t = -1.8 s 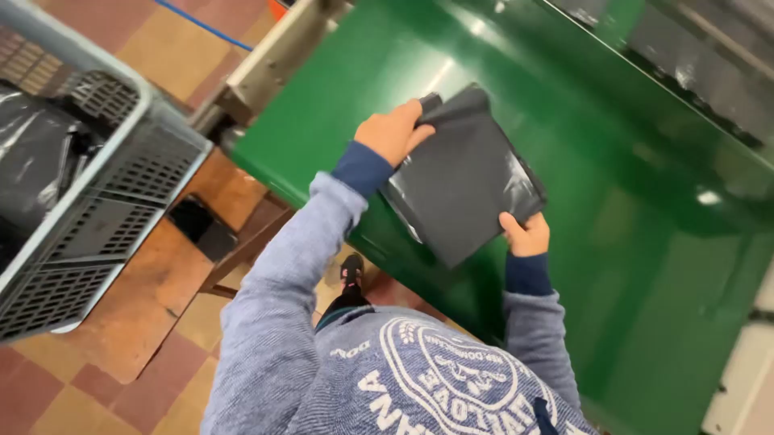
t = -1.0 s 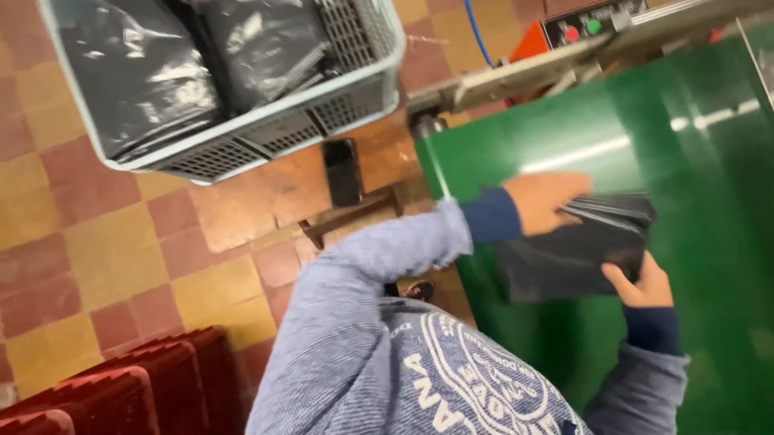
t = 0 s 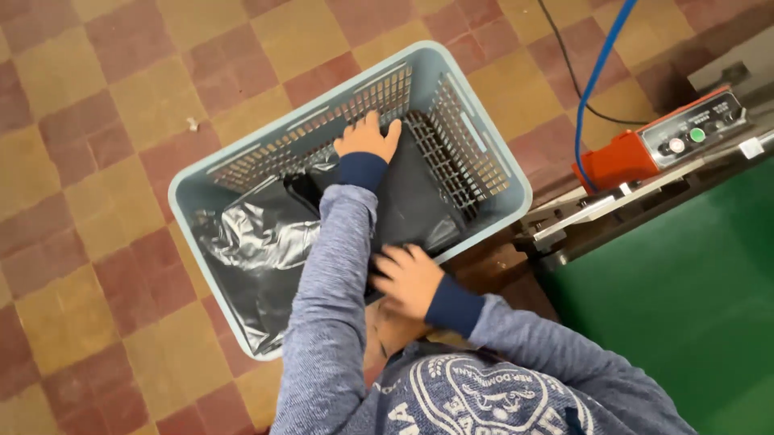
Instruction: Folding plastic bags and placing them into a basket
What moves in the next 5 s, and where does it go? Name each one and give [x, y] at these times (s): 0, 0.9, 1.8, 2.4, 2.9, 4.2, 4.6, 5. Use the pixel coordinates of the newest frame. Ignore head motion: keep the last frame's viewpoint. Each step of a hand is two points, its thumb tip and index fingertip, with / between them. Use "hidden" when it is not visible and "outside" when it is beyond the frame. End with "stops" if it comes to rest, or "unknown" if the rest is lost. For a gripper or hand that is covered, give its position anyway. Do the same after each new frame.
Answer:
stack of folded black plastic bags: [411, 193] [405, 238] stops
glossy black plastic bag: hidden hidden hidden outside outside outside [678, 316] [708, 335]
left hand: [399, 122]/[375, 125] [518, 273]/[518, 256] outside [574, 388]/[573, 384] outside [702, 428]/[705, 410] [629, 253]/[648, 229] [745, 299]/[723, 287]
right hand: [379, 307]/[374, 280] [563, 378]/[553, 365] outside outside outside outside outside outside

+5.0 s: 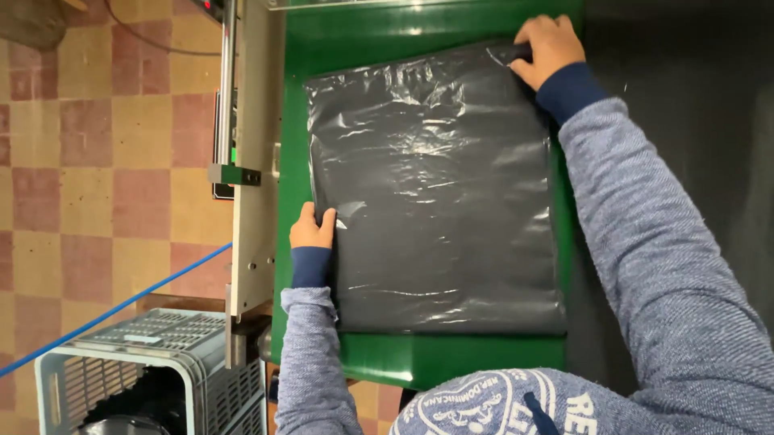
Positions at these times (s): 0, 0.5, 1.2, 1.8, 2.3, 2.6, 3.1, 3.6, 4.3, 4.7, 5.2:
glossy black plastic bag: [435, 193] [439, 205] [446, 247] [438, 250] [447, 269] [455, 271] [465, 208] stops
wide black plastic bag: [689, 157] [689, 157] [689, 157] [689, 157] [689, 157] [689, 157] [600, 178] [771, 206] [693, 83] [696, 80] [713, 98]
left hand: [331, 210]/[317, 221] [349, 181]/[367, 186] [371, 219]/[349, 199] [383, 347]/[374, 324] [366, 261]/[387, 276] [395, 278]/[382, 283] [523, 336]/[506, 318] [707, 372]/[670, 367] [640, 41]/[623, 13] [672, 24]/outside [621, 55]/[648, 62]
right hand: [508, 64]/[519, 42] [489, 125]/[480, 109] [470, 291]/[480, 257] [451, 281]/[457, 244] [485, 323]/[485, 322] [508, 309]/[490, 304] [700, 311]/[724, 302] outside outside outside outside

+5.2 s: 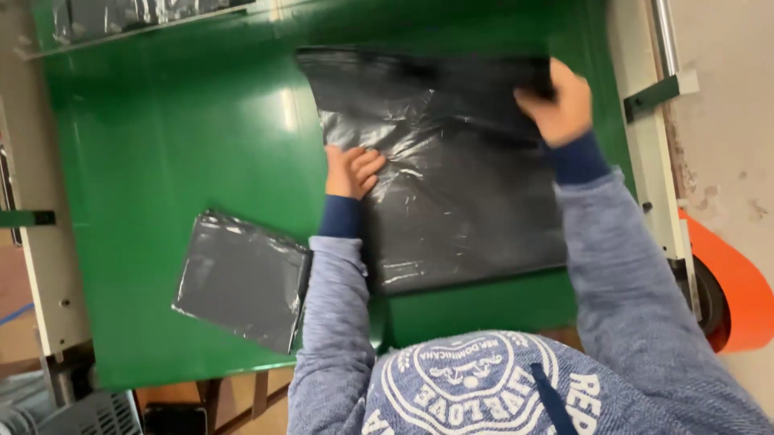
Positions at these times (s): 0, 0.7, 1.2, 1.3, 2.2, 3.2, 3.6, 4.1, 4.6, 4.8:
wide black plastic bag: [447, 169] [433, 253] [457, 276] [470, 293] [482, 303] [310, 368] outside outside outside outside
left hand: [333, 146]/[371, 147] [363, 269]/[337, 241] [451, 334]/[446, 326] [457, 280]/[455, 289] [439, 295]/[429, 284] [280, 323]/[273, 313] outside outside outside outside
right hand: [520, 95]/[525, 84] [531, 257]/[521, 255] [445, 356]/[433, 325] [483, 364]/[461, 330] [512, 283]/[517, 274] [365, 326]/[365, 288] outside/[156, 434] outside outside outside

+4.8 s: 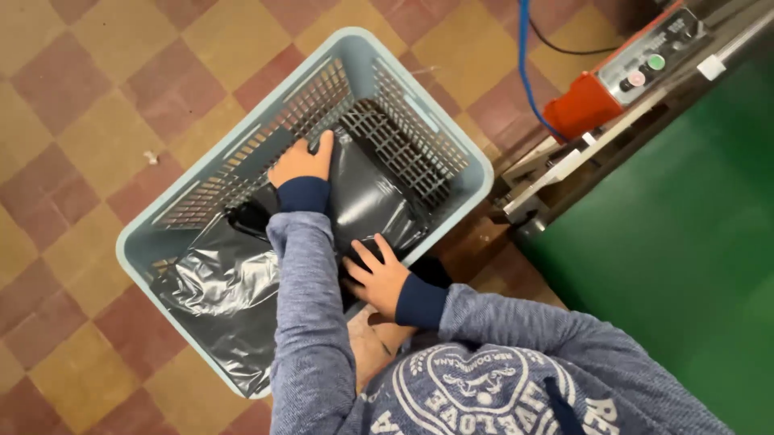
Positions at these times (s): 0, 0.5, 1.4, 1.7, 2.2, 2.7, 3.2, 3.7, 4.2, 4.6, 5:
wide black plastic bag: [369, 199] [312, 206] stops
glossy black plastic bag: hidden hidden outside outside outside outside [750, 327] [743, 274] [763, 289] [739, 333] [720, 331]
left hand: [330, 133]/[311, 152] [459, 196]/[453, 180] [614, 358]/[613, 345] [611, 365]/[616, 349] [555, 341]/[612, 336] [554, 368]/[560, 360] outside [729, 220]/[703, 206] outside [730, 168]/[724, 187] [686, 234]/[703, 194]
right hand: [363, 325]/[344, 283] [533, 321]/[528, 303] [654, 399]/[696, 398] [631, 399]/[703, 400] [626, 399]/[702, 405] outside outside outside outside outside [728, 424]/[728, 425]

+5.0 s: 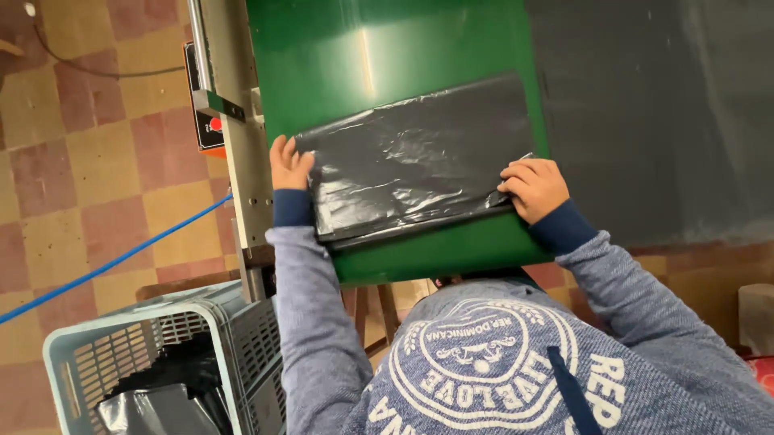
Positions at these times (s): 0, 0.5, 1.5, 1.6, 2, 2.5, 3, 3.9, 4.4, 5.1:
glossy black plastic bag: [417, 160] [435, 151] [408, 165] stops
wide black plastic bag: [659, 121] [659, 121] [659, 121] [659, 121] [721, 123] outside outside outside outside outside
left hand: [314, 159]/[287, 139] [378, 244]/[375, 238] [428, 246]/[421, 254] [473, 267]/[457, 267] [526, 247]/[523, 244] [581, 162]/[631, 142] outside outside outside/[521, 6] [660, 175]/[652, 175]
right hand: [510, 188]/[505, 191] [411, 238]/[398, 202] [600, 231]/[594, 225] [665, 231]/[672, 220] [754, 216]/[762, 200] outside outside outside outside [713, 180]/[713, 132]

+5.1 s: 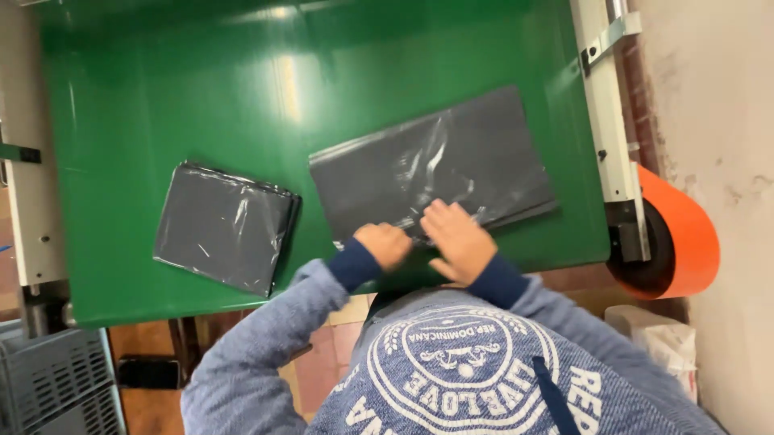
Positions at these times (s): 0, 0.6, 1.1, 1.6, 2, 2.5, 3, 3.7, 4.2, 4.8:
wide black plastic bag: [433, 169] [494, 186] [484, 209] [268, 255] [286, 275] outside outside outside outside hidden
left hand: [408, 245]/[403, 245] [446, 170]/[425, 172] [441, 223]/[423, 220] [200, 247]/[178, 257] [234, 258]/[220, 250] outside outside outside [131, 419]/[131, 373] [238, 354]/[252, 331]
right hand: [432, 255]/[425, 218] [533, 222]/[526, 216] [514, 219]/[524, 207] [326, 240]/[328, 231] [322, 253]/[319, 218] [141, 382]/[130, 373] outside/[8, 411] outside [113, 385]/[110, 373] [241, 322]/[247, 293]

